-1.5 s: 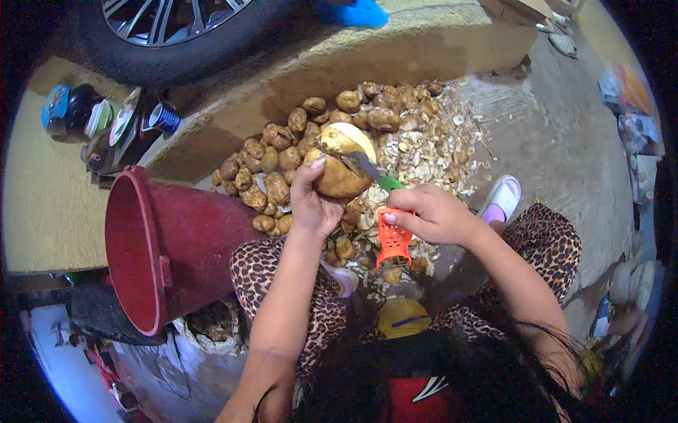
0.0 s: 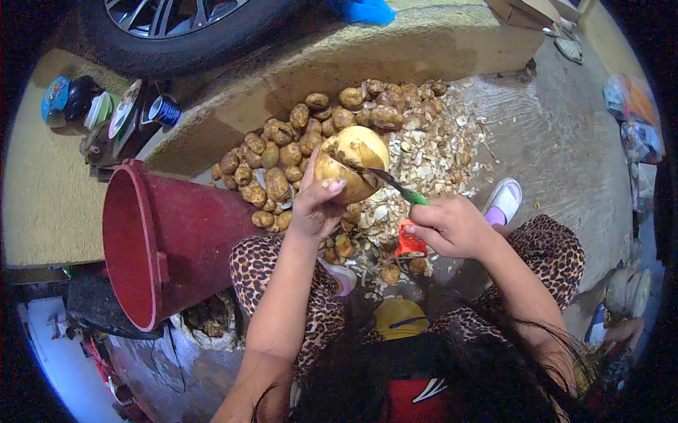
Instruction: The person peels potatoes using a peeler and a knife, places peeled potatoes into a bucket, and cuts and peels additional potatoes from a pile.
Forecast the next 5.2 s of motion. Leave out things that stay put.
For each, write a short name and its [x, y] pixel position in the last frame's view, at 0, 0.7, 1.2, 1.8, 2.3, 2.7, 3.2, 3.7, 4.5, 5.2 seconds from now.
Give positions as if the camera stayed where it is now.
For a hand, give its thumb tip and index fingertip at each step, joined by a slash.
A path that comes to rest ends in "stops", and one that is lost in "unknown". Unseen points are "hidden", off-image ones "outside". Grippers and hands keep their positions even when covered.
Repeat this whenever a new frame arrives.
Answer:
large cracked potato with a cut end: [352, 164] [323, 179] [315, 115] stops
medium brown potato: hidden hidden hidden hidden hidden hidden hidden hidden [364, 268] [348, 261]
green-handled knife: [406, 192] [455, 145] [446, 150] [498, 146] [516, 159] [514, 165] [503, 172] [491, 174] [463, 262] [422, 262]
orange plastic peeler: [411, 239] [446, 199] [442, 202] [490, 198] [503, 204] [503, 209] [492, 209] [485, 219] [425, 329] [410, 312]
left hand: [336, 186]/[338, 138] [312, 165]/[319, 166] [311, 171]/[328, 179] [336, 211]/[340, 218] [419, 259]/[417, 252] [415, 223]/[412, 209] [407, 236]/[409, 223] [393, 257]/[400, 248] [335, 241]/[370, 235] [312, 246]/[350, 218]
right hand: [413, 229]/[424, 226] [450, 177]/[460, 182] [443, 180]/[452, 183] [496, 172]/[497, 171] [510, 182]/[513, 183] [510, 191]/[515, 193] [501, 202]/[498, 196] [490, 202]/[485, 197] [445, 316]/[450, 294] [423, 305]/[430, 292]

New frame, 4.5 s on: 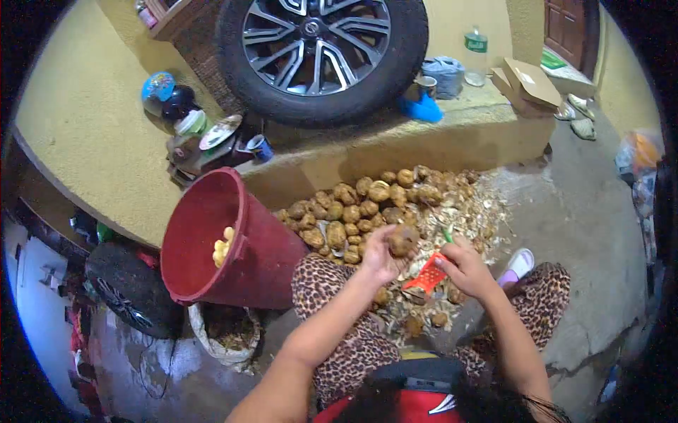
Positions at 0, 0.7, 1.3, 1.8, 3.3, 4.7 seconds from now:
medium brown potato: [400, 241] [393, 238] [396, 222] [402, 233] [394, 234] [398, 237]
green-handled knife: [445, 233] [430, 247] [432, 235] [437, 235] [407, 240] [409, 245]
orange plastic peeler: [428, 275] [423, 280] [424, 263] [429, 265] [410, 256] [417, 269]
left hand: [390, 222]/[405, 226] [379, 222]/[398, 218] [383, 217]/[405, 214] [415, 250]/[407, 223] [404, 242]/[398, 225] [408, 255]/[403, 229]
right hand: [437, 260]/[442, 257] [430, 274]/[435, 269] [430, 258]/[435, 255] [436, 261]/[441, 257] [422, 261]/[416, 255] [422, 270]/[425, 265]

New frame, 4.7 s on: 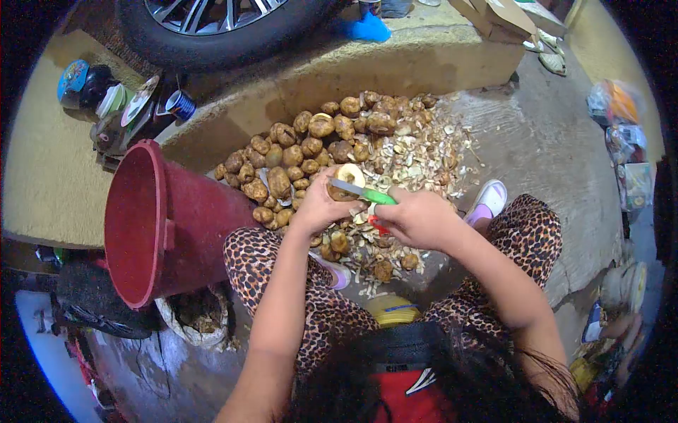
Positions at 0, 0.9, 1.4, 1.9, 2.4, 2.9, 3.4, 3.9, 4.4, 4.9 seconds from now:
medium brown potato: [345, 182] [343, 178] [341, 176] [342, 174] [347, 176] [352, 176] [352, 175] [351, 175] [355, 175] [359, 171]
green-handled knife: [363, 192] [359, 196] [359, 190] [363, 185] [370, 180] [377, 190] [369, 188] [367, 182] [374, 180] [414, 167]
orange plastic peeler: [378, 223] [368, 218] [364, 212] [369, 216] [381, 222] [391, 222] [377, 213] [375, 202] [375, 202] [413, 207]
left hand: [363, 205]/[351, 171] [357, 201]/[349, 174] [356, 194]/[341, 173] [354, 188]/[337, 172] [359, 191]/[352, 180] [363, 197]/[357, 165] [364, 194]/[357, 171] [365, 195]/[357, 179] [364, 187]/[356, 174] [374, 189]/[366, 167]
right hand: [384, 225]/[387, 218] [384, 225]/[379, 218] [378, 220]/[372, 211] [376, 216]/[370, 207] [374, 209]/[380, 203] [392, 221]/[399, 215] [388, 218]/[385, 212] [386, 209]/[387, 203] [384, 205]/[387, 200] [411, 187]/[417, 186]

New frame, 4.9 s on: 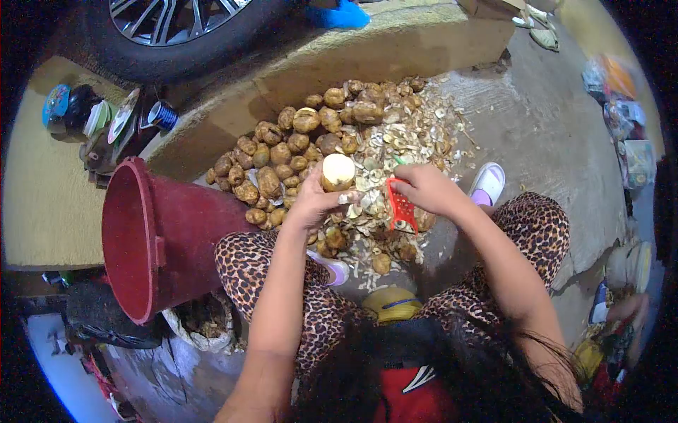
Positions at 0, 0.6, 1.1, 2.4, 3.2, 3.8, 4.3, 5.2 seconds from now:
medium brown potato: [338, 172] [328, 161] [340, 161] [327, 168] [316, 161] [324, 164] [316, 167] [325, 209]
green-handled knife: [399, 162] [381, 165] [381, 151] [359, 161] [369, 160] [342, 165] [362, 167] [358, 212]
orange plastic peeler: [402, 205] [391, 212] [392, 198] [372, 201] [381, 202] [350, 194] [390, 205] [375, 251]
left hand: [355, 191]/[346, 166] [328, 162]/[330, 144] [359, 174]/[350, 151] [343, 184]/[332, 163] [330, 169]/[309, 152] [338, 172]/[322, 164] [335, 177]/[329, 167] [333, 211]/[351, 197]
right hand: [397, 184]/[405, 182] [383, 194]/[395, 191] [386, 180]/[396, 178] [374, 197]/[381, 191] [375, 187]/[380, 186] [361, 198]/[361, 192] [380, 194]/[380, 190] [371, 237]/[371, 221]

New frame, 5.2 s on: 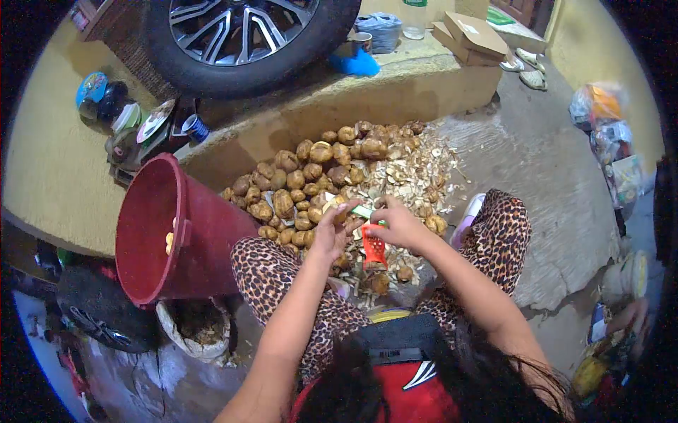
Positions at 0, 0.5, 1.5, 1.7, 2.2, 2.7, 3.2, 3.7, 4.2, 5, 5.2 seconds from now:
medium brown potato: [336, 209] [342, 220] [347, 216] [349, 216] [349, 216] [351, 217] [354, 216] [356, 217] [358, 216] [342, 150] [355, 144]
green-handled knife: [361, 213] [354, 227] [353, 223] [355, 223] [354, 222] [355, 223] [355, 223] [355, 222] [356, 221] [353, 148] [366, 138]
orange plastic peeler: [373, 244] [364, 234] [369, 230] [369, 231] [370, 231] [372, 231] [374, 233] [375, 233] [375, 233] [366, 170] [376, 171]
left hand: [342, 209]/[356, 203] [358, 223]/[351, 216] [362, 223]/[356, 216] [361, 221]/[356, 213] [362, 222]/[357, 216] [364, 223]/[359, 217] [366, 224]/[359, 216] [368, 223]/[360, 215] [369, 229]/[359, 220] [357, 156]/[351, 146] [368, 154]/[367, 138]
right hand: [371, 232]/[371, 221] [374, 213]/[386, 211] outside outside outside outside outside outside [289, 410]/[269, 417] [382, 175]/[376, 151] [367, 162]/[365, 143]

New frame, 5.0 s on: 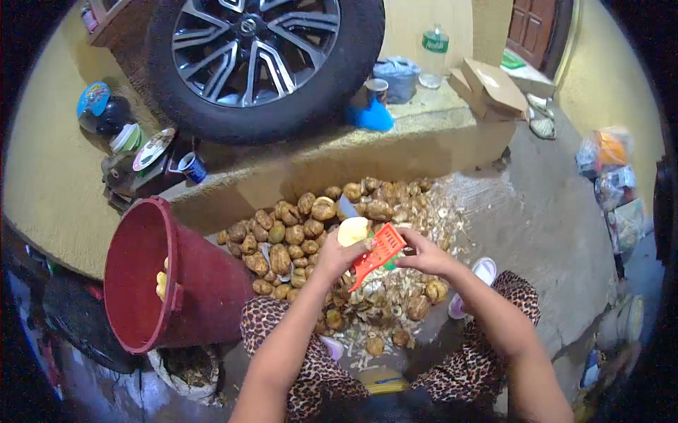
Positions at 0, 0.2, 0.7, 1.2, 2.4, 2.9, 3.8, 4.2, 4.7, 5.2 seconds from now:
medium brown potato: [354, 233] [370, 229] [349, 212] [325, 213] [296, 214] [361, 234] [382, 225] [374, 233] stops
green-handled knife: [367, 232] [381, 221] [408, 226] [384, 274] [373, 231] [439, 210] [442, 183] [475, 162] [439, 182] [465, 162]
orange plastic peeler: [377, 254] [388, 258] [370, 272] [370, 272] [351, 258] [404, 214] [414, 202] [434, 174] [412, 205] [435, 175]
left hand: [370, 243]/[363, 227] [384, 244]/[383, 221] [369, 211]/[357, 206] [317, 199]/[325, 200] [287, 201]/[298, 203] [348, 217]/[368, 223] [370, 206]/[384, 211] [364, 214]/[373, 216] [367, 210]/[378, 216] [368, 210]/[379, 219]
right hand: [394, 264]/[390, 233] [380, 249]/[379, 224] [403, 212]/[403, 228] [379, 281]/[387, 280] [356, 243]/[370, 235] [420, 209]/[424, 196] [421, 209]/[430, 199] [449, 182]/[457, 175] [425, 206]/[433, 194] [435, 186]/[445, 179]

